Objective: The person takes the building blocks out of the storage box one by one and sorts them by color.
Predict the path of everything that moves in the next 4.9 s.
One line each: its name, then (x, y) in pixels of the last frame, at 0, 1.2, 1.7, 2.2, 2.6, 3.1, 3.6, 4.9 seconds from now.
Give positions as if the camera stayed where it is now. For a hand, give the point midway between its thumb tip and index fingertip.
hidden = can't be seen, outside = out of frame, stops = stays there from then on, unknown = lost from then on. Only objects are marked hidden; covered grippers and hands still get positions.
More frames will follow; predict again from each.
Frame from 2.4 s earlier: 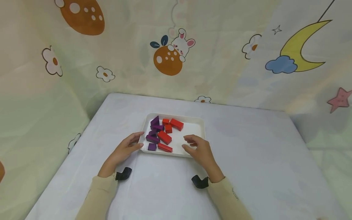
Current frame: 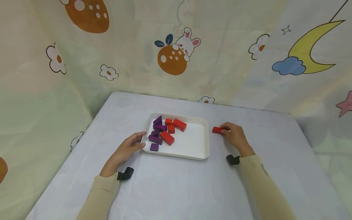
thick red rectangular block: (167, 138) (167, 138) (167, 137) (173, 137) (199, 139) (233, 136) (238, 133) (238, 132)
right hand: (223, 130) (181, 133) (168, 139) (175, 139) (202, 141) (238, 138) (243, 134) (188, 124)

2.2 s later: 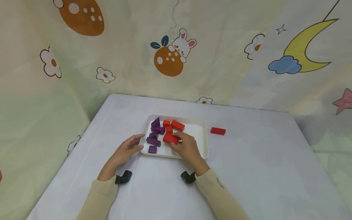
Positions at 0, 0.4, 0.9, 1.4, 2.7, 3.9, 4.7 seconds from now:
thick red rectangular block: (171, 139) (197, 140) (231, 136) (236, 132) stops
red arch block: (178, 125) (178, 125) (178, 125) (178, 125) (178, 125) (200, 123) (245, 127)
right hand: (173, 140) (200, 142) (236, 138) (241, 133) (186, 125) (204, 124) (250, 127)

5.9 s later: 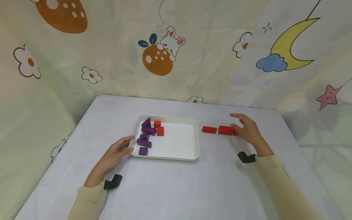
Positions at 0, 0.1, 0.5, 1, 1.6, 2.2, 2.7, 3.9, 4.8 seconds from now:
red cube block: (160, 131) (160, 131) (160, 131) (160, 131) (160, 131) (181, 125) (217, 124) (253, 132) (252, 133)
right hand: (233, 121) (224, 120) (194, 120) (170, 124) (162, 130) (183, 124) (220, 123) (258, 131) (223, 116)

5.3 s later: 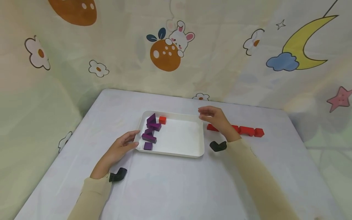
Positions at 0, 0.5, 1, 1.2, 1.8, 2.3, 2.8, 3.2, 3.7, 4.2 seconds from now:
small red block: (162, 120) (162, 120) (162, 120) (163, 120) (171, 118) (203, 120) (246, 125) (271, 129) (268, 134) (268, 134)
right hand: (200, 113) (179, 116) (166, 119) (165, 120) (173, 118) (206, 119) (249, 124) (275, 128) (276, 132) (238, 125)

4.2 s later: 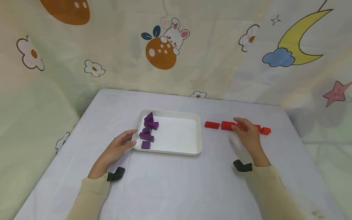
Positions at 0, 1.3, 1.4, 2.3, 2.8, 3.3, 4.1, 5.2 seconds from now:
purple rectangular block: (146, 137) (146, 136) (146, 136) (184, 129) (210, 130) (212, 134) stops
right hand: (235, 122) (152, 138) (151, 138) (190, 129) (217, 130) (219, 132) (175, 137) (146, 144)

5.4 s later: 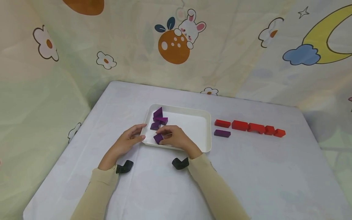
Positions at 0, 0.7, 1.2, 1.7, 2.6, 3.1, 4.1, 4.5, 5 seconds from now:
purple cube block: (158, 139) (205, 129) (233, 130) (237, 134) (236, 135) (236, 135) (236, 135) (236, 135) hidden
long purple triangular block: (161, 120) (161, 120) (161, 120) (161, 120) (161, 120) (161, 120) (168, 118) (185, 120) (222, 129)
right hand: (159, 139) (207, 129) (235, 130) (239, 134) (204, 122) (178, 116) (172, 118) (191, 120) (228, 128)

